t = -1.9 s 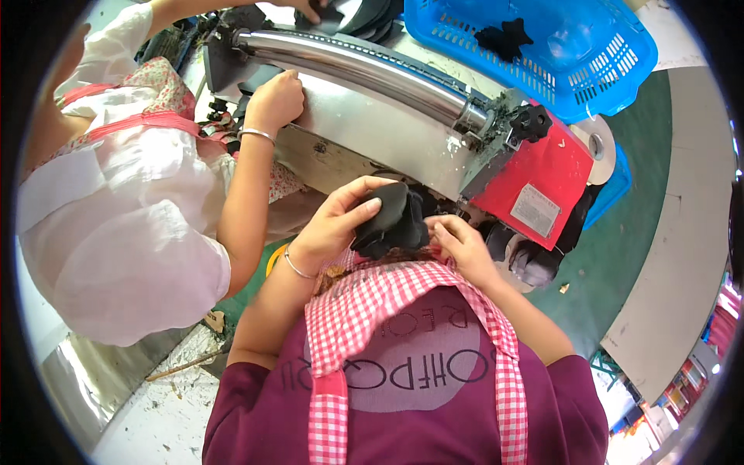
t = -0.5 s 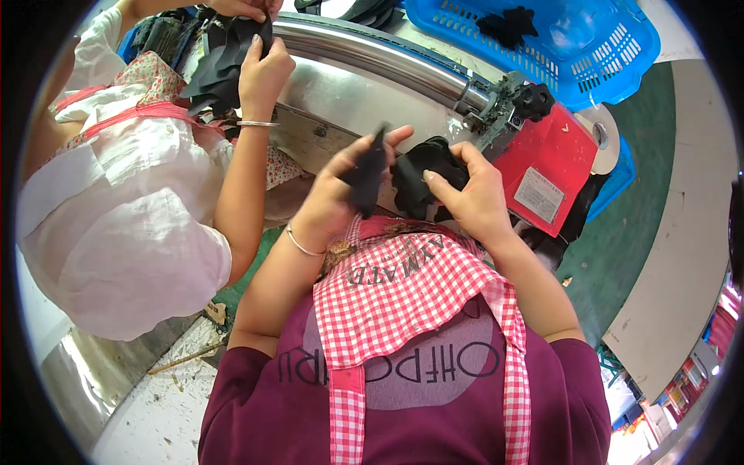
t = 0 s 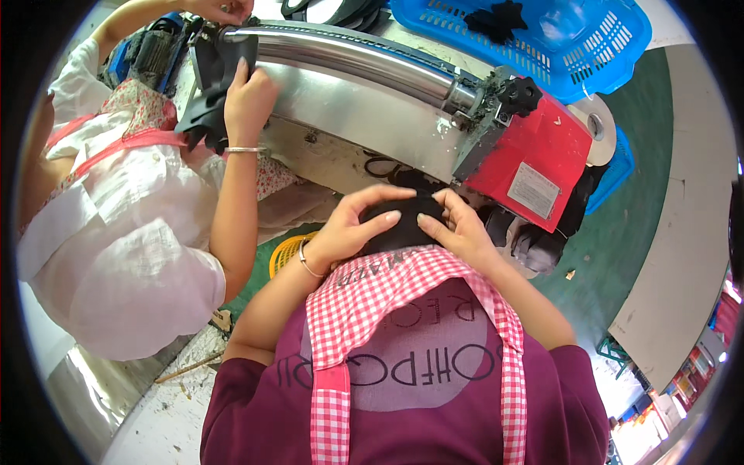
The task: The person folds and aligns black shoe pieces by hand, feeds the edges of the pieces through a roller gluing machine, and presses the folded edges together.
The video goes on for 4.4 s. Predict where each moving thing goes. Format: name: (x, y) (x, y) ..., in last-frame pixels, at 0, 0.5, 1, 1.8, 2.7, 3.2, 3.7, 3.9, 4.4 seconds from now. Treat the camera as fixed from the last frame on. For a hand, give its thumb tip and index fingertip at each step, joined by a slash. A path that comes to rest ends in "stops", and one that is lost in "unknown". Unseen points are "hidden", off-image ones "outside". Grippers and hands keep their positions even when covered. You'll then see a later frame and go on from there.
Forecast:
stack of black shoe pieces: (401, 223) (412, 229) (413, 229) (375, 127) (374, 122) (376, 136) (377, 132) (383, 127) (383, 133)
small bunch of black shoe pieces: hidden hidden hidden hidden (414, 48) (409, 42) (414, 22) (418, 43) (421, 50)
left hand: (398, 216)/(411, 192) (400, 223)/(418, 208) (398, 229)/(416, 209) (368, 102)/(359, 104) (358, 104)/(353, 102) (361, 111)/(347, 115) (363, 110)/(350, 115) (370, 105)/(349, 114) (378, 103)/(354, 116)
right hand: (422, 220)/(425, 209) (428, 184)/(428, 191) (428, 189)/(427, 193) (403, 63)/(395, 66) (400, 60)/(396, 61) (400, 50)/(391, 55) (405, 34)/(389, 32) (404, 60)/(396, 51) (408, 62)/(396, 54)

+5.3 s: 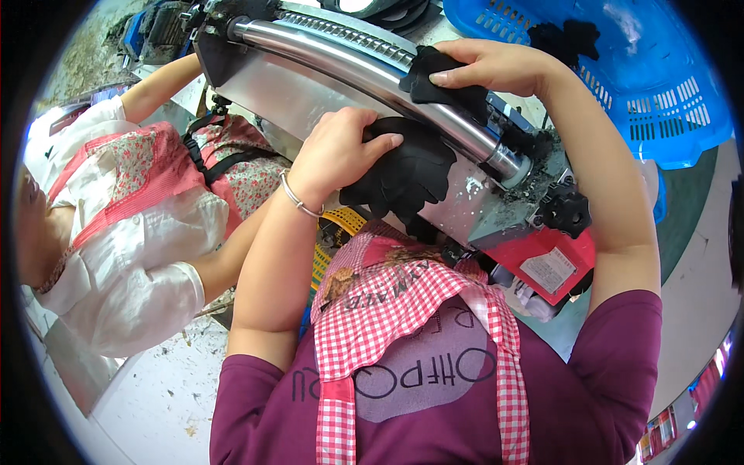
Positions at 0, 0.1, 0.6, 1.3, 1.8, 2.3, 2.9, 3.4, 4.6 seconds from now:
stack of black shoe pieces: (405, 169) (401, 172) (409, 174) (403, 164) (392, 232) (401, 256) (385, 182) (389, 180) (399, 174)
small bunch of black shoe pieces: (444, 81) (449, 81) (454, 80) (455, 81) (564, 15) (555, 42) (561, 38) stops
left hand: (391, 141)/(370, 134) (389, 148)/(368, 144) (399, 149)/(377, 150) (395, 129)/(374, 130) (396, 185)/(394, 192) (392, 234)/(408, 230) (378, 150)/(367, 149) (368, 165)/(367, 154) (382, 149)/(363, 154)
right hand: (434, 78)/(421, 67) (437, 80)/(424, 69) (438, 79)/(425, 63) (445, 76)/(430, 66) (553, 9)/outside (556, 38)/(565, 25) (444, 53)/(442, 54) (446, 81)/(449, 76) (433, 62)/(432, 62)

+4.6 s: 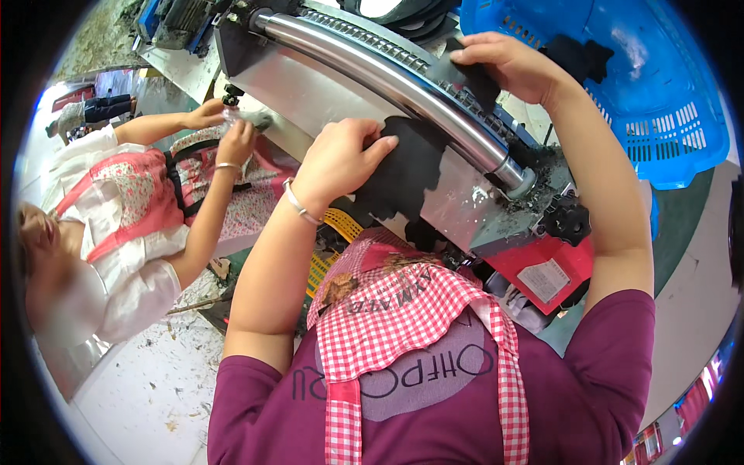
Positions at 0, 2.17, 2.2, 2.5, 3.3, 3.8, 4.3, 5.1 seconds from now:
stack of black shoe pieces: (405, 169) (416, 173) (414, 171) (411, 181) (416, 243) (394, 206) (403, 178) (396, 180)
small bunch of black shoe pieces: (467, 74) (482, 62) (483, 62) (485, 81) (595, 29) (576, 50) stops
bunch of black shoe pieces: hidden hidden hidden hidden hidden hidden (456, 84) (476, 72)
left hand: (391, 141)/(370, 144) (411, 155)/(391, 172) (411, 149)/(392, 167) (399, 161)/(404, 148) (408, 229)/(423, 219) (391, 178)/(388, 179) (390, 150)/(386, 151) (391, 152)/(378, 148)
right hand: (452, 62)/(450, 64) (462, 71)/(454, 61) (464, 70)/(452, 61) (460, 88)/(451, 69) (573, 21)/(568, 17) (519, 33)/(520, 25) (447, 79)/(448, 67) (473, 65)/(471, 59)

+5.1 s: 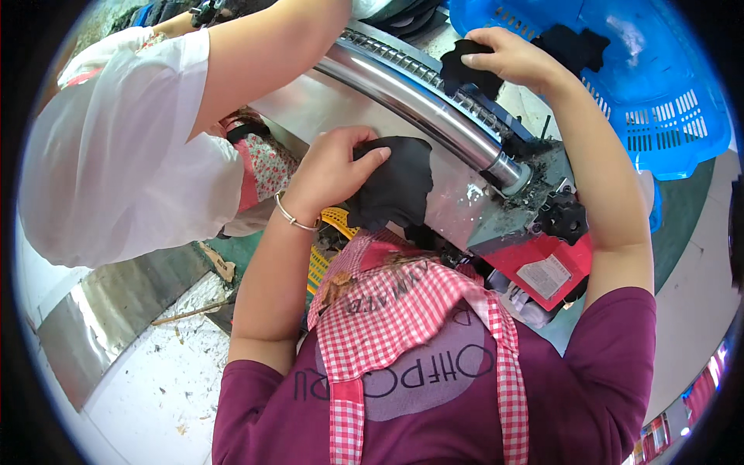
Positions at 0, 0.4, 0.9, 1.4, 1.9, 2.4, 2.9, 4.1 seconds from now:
stack of black shoe pieces: (393, 181) (404, 166) (404, 171) (392, 206) (404, 201) (405, 187) (398, 195) (410, 169)
bunch of black shoe pieces: (470, 70) (456, 94) (457, 74) (472, 55) (432, 128) (457, 93) (460, 97) (457, 87)
left hand: (387, 154)/(375, 151) (397, 136)/(380, 132) (401, 141)/(380, 147) (398, 150)/(401, 154) (406, 158)/(411, 156) (401, 158)/(380, 176) (408, 153)/(388, 162) (403, 143)/(383, 149)
right hand: (466, 64)/(464, 57) (447, 75)/(439, 66) (450, 73)/(437, 69) (471, 49)/(449, 35) (434, 114)/(422, 89) (440, 92)/(438, 86) (449, 90)/(447, 67) (448, 84)/(436, 71)

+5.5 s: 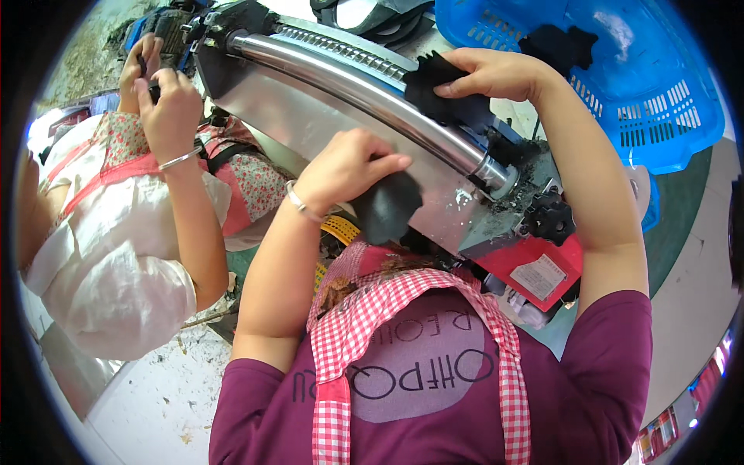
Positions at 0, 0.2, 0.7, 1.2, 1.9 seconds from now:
stack of black shoe pieces: (387, 206) (377, 203) (382, 201) (382, 194) (382, 190)
bunch of black shoe pieces: (446, 93) (460, 69) (455, 51) (446, 96) (456, 63)
left hand: (402, 162)/(384, 164) (389, 165)/(384, 141) (378, 162)/(379, 163) (377, 162)/(358, 180) (373, 171)/(374, 162)
right hand: (437, 98)/(424, 85) (453, 69)/(432, 51) (450, 54)/(422, 37) (434, 101)/(419, 81) (449, 67)/(426, 45)

